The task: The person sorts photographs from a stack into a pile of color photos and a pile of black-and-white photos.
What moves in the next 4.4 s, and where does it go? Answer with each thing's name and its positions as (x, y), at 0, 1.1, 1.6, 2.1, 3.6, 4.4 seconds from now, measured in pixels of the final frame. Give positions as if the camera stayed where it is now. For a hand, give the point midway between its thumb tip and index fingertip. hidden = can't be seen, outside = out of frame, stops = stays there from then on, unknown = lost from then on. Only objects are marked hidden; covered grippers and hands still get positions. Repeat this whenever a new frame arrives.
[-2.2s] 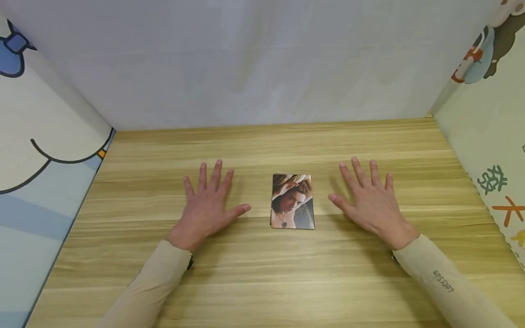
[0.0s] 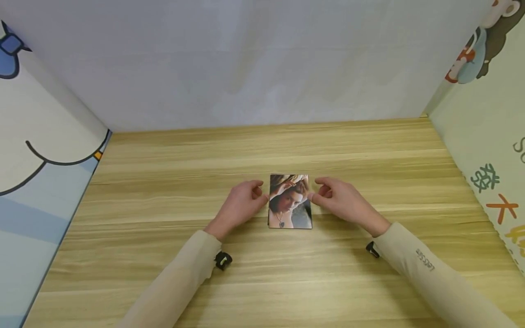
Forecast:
color portrait photo of a woman: (290, 200) (290, 201) (287, 196) (288, 191) (329, 200) (345, 204)
left hand: (262, 188) (266, 194) (264, 189) (265, 185) (300, 196) (314, 199)
right hand: (306, 187) (303, 192) (300, 187) (303, 183) (340, 190) (355, 192)

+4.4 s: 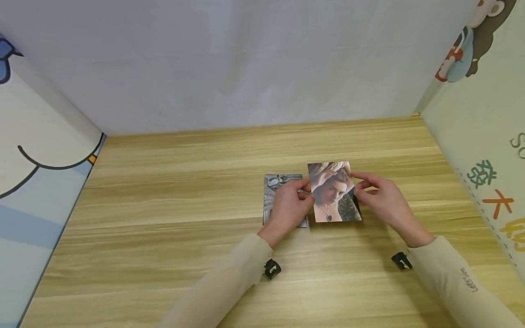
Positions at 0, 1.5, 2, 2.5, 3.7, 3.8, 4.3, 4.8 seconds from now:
color portrait photo of a woman: (333, 191) (348, 192) stops
left hand: (305, 186) (320, 190) (319, 200) (321, 199) (310, 182) (306, 180) (275, 172) (261, 179)
right hand: (344, 182) (357, 183) (355, 186) (355, 187) (343, 179) (339, 181) (320, 182) (310, 184)

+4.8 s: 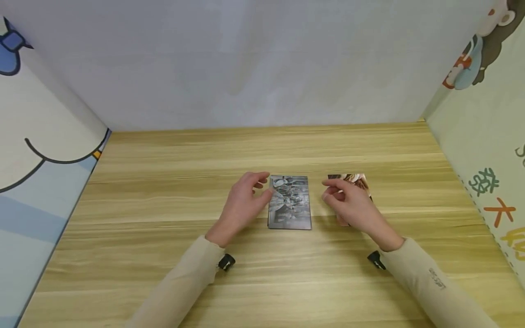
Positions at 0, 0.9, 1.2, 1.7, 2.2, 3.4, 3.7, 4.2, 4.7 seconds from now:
black-and-white group photo: (290, 201) (290, 201) (290, 201) (289, 202) (289, 202) (285, 200) (281, 200) (275, 201) (268, 202)
left hand: (268, 181) (264, 192) (264, 194) (263, 203) (266, 203) (262, 192) (259, 192) (252, 193) (245, 194)
right hand: (317, 187) (304, 191) (303, 192) (302, 192) (301, 192) (301, 191) (298, 191) (292, 192) (284, 192)

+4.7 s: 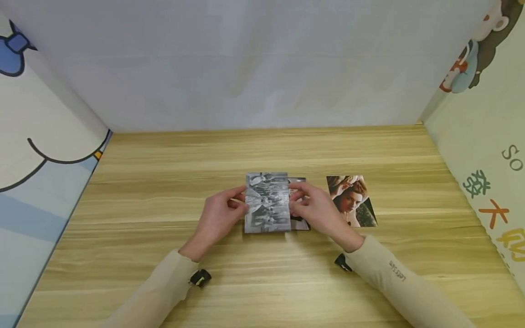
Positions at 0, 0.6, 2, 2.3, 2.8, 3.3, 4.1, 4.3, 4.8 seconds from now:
black-and-white group photo: (267, 202) (257, 202) (233, 201) (228, 202) (225, 202) (224, 202) (225, 209) stops
left hand: (244, 194) (234, 194) (214, 194) (210, 195) (207, 195) (206, 195) (206, 196) (208, 192) (230, 192)
right hand: (284, 193) (274, 193) (251, 190) (247, 190) (242, 191) (240, 193) (245, 189) (253, 185) (274, 186)

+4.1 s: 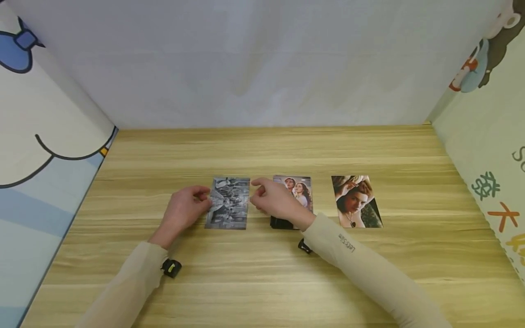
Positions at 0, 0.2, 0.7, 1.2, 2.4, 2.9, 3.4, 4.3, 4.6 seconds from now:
left hand: (210, 194) (212, 190) (235, 191) (252, 191) (270, 200) (272, 211) (272, 211) (274, 201) (273, 198)
right hand: (249, 188) (258, 184) (278, 185) (299, 185) (306, 191) (308, 199) (308, 196) (311, 192) (313, 189)

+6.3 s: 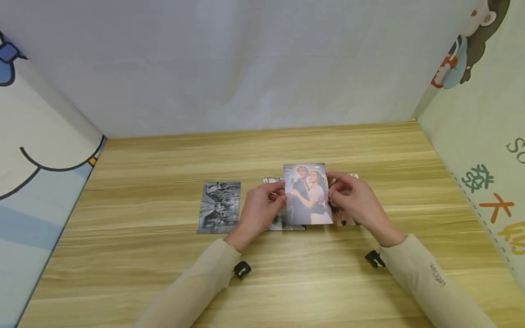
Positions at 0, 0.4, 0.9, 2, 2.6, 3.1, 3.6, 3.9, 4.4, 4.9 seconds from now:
color photo of an embracing couple: (307, 194) (311, 194) (319, 194) (337, 195) (344, 196) (346, 197) stops
left hand: (281, 189) (285, 189) (292, 189) (309, 191) (314, 192) (320, 196) (320, 201) stops
right hand: (322, 183) (326, 183) (333, 184) (349, 184) (353, 184) stops

